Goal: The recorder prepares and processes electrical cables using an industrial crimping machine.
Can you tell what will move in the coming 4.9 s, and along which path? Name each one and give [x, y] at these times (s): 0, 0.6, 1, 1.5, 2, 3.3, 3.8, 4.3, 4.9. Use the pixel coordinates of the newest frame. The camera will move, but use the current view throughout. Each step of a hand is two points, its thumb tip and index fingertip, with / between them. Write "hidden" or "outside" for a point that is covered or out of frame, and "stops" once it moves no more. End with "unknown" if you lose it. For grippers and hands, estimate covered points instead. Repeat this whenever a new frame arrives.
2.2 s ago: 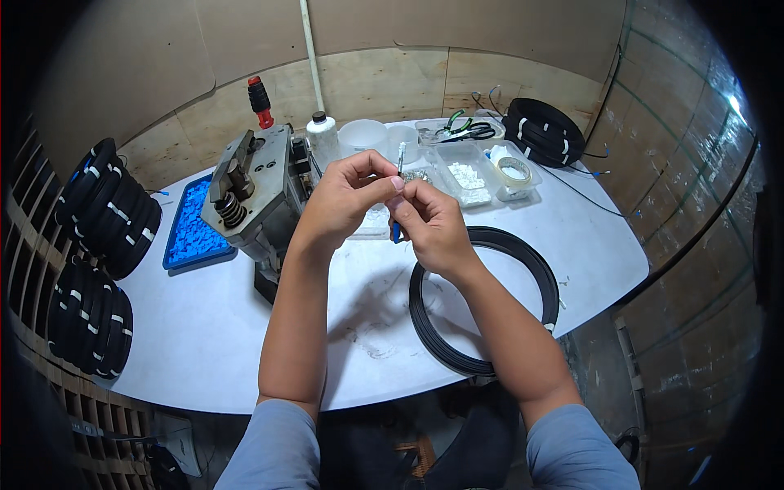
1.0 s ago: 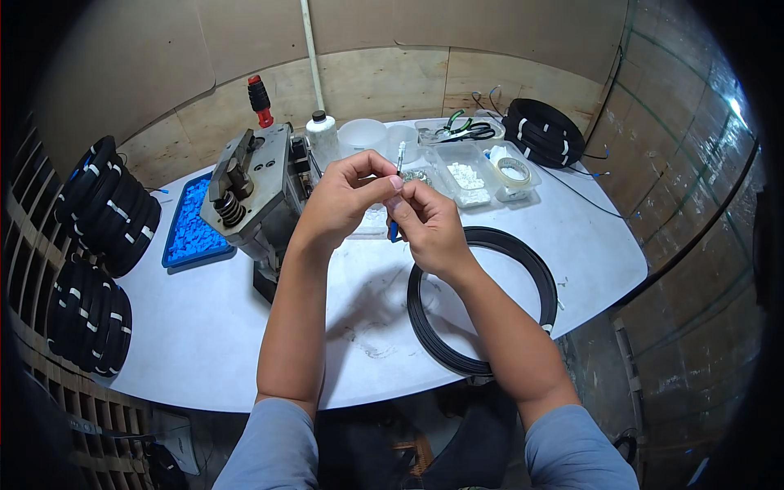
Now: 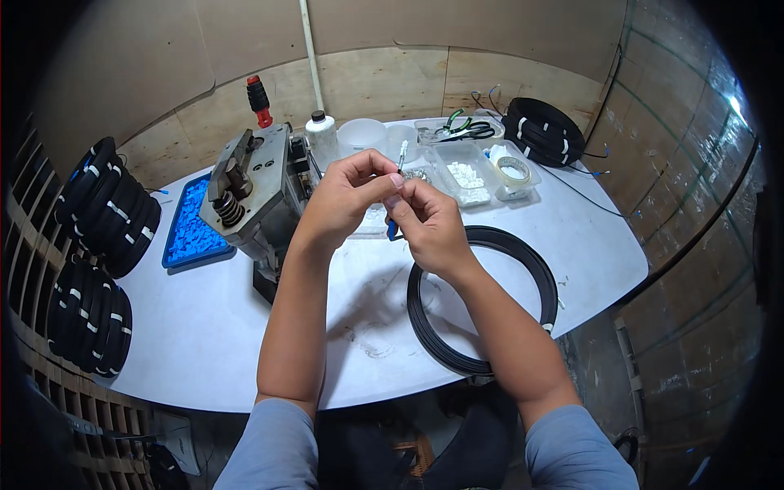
coiled black cable with connector end: [481, 300] [481, 299] [482, 300] [470, 305] [456, 307] [439, 303] [448, 308] [467, 304] [485, 303]
small blue connector housing: hidden hidden hidden hidden hidden hidden [188, 196] [201, 106] [362, 148]
left hand: [397, 182]/[397, 180] [396, 181]/[396, 179] [400, 180]/[398, 179] [357, 145]/[353, 135] [190, 170]/[192, 169] [209, 219]/[210, 215] [189, 194]/[187, 191] [178, 99]/[195, 84] [354, 145]/[358, 127]
right hand: [387, 200]/[388, 209] [386, 200]/[388, 209] [389, 199]/[389, 207] [401, 195]/[402, 207] [417, 197]/[415, 206] [419, 213]/[421, 221] [410, 213]/[413, 223] [398, 201]/[398, 209] [386, 197]/[380, 201]

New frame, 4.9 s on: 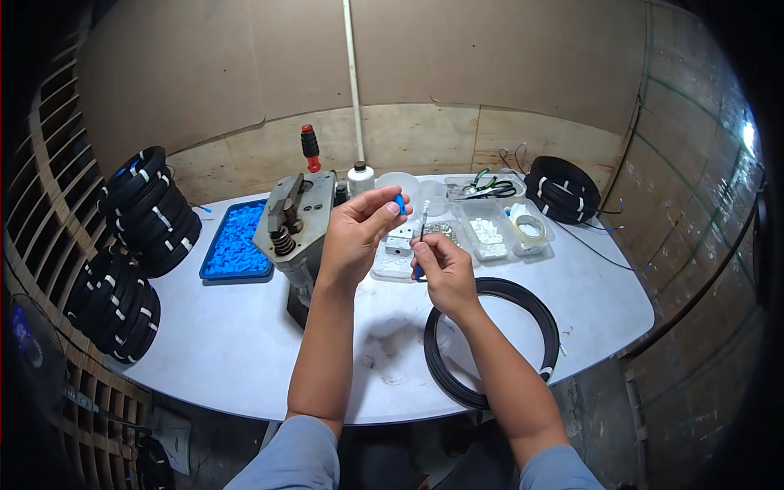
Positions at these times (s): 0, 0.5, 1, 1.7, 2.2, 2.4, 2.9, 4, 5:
small blue connector housing: [401, 205] [421, 216] [422, 217] [426, 215] [427, 214] [427, 215] [426, 215] hidden [423, 223]
left hand: [394, 202]/[398, 186] [415, 218]/[422, 201] [419, 217]/[426, 203] stops
right hand: [416, 247]/[411, 250] [425, 255]/[419, 259] [428, 257]/[424, 260] [430, 255]/[427, 259] stops

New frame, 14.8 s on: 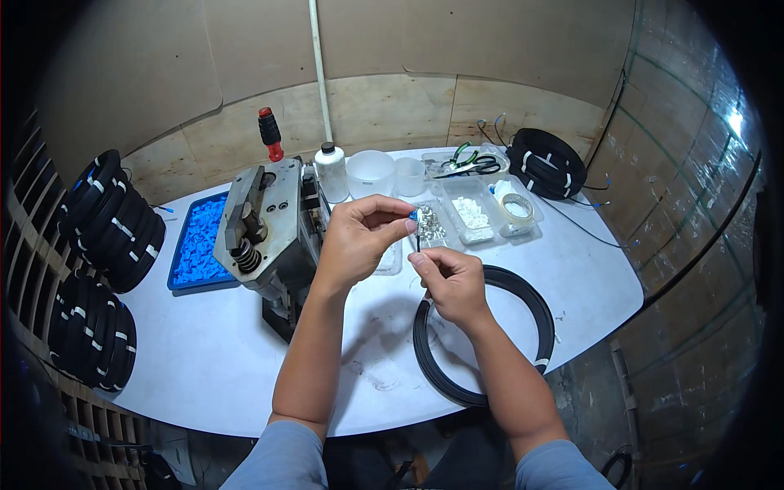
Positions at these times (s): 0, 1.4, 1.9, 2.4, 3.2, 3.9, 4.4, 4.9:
small blue connector housing: [413, 217] [404, 204] [407, 204] [411, 206] [411, 202] [415, 214] [425, 227] [427, 224]
left hand: [413, 226]/[412, 211] [389, 197]/[400, 198] [393, 199]/[402, 195] [397, 201]/[407, 189] [414, 222]/[412, 188] [409, 217]/[415, 198] [420, 230]/[426, 216] [422, 225]/[427, 210]

